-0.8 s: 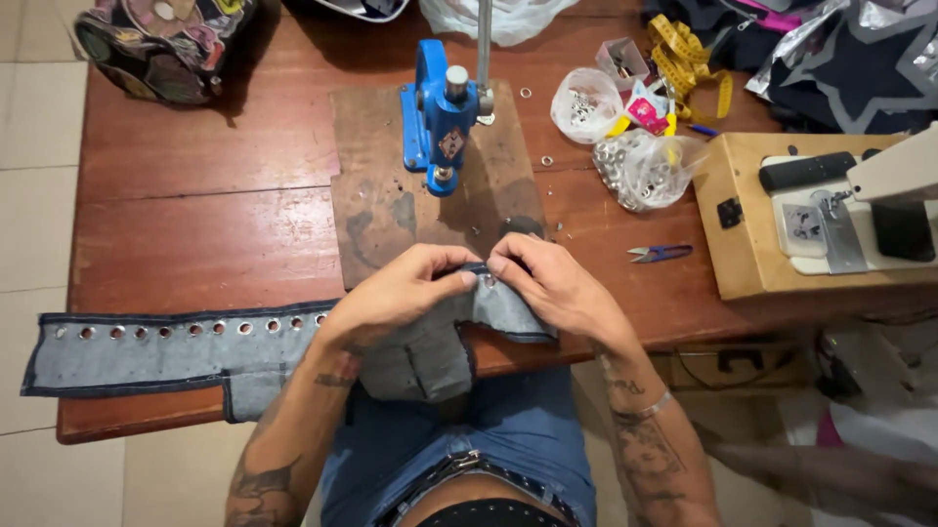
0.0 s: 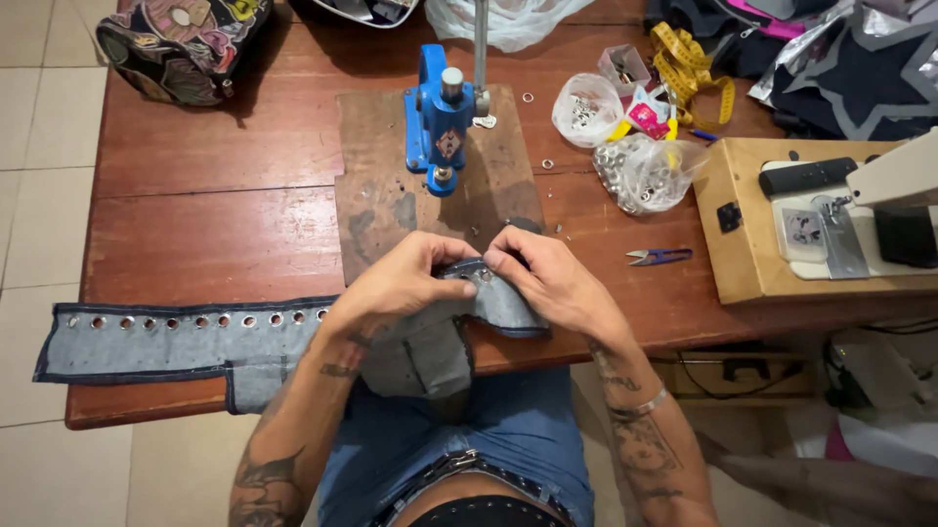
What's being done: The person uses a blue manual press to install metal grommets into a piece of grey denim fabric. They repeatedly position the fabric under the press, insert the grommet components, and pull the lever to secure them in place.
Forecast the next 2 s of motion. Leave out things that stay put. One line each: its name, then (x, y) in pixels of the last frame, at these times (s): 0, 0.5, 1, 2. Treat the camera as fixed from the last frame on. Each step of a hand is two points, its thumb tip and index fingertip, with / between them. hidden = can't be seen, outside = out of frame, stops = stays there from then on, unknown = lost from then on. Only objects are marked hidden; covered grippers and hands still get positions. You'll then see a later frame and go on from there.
grey denim fabric piece with grommets: (396, 354) (399, 354) (382, 345) (379, 325)
left hand: (490, 294)/(495, 278) (471, 238)/(475, 270) (433, 317)/(434, 300) (481, 266)/(492, 255)
right hand: (487, 254)/(496, 263) (496, 245)/(500, 259) (521, 286)/(527, 281) (668, 272)/(648, 240)

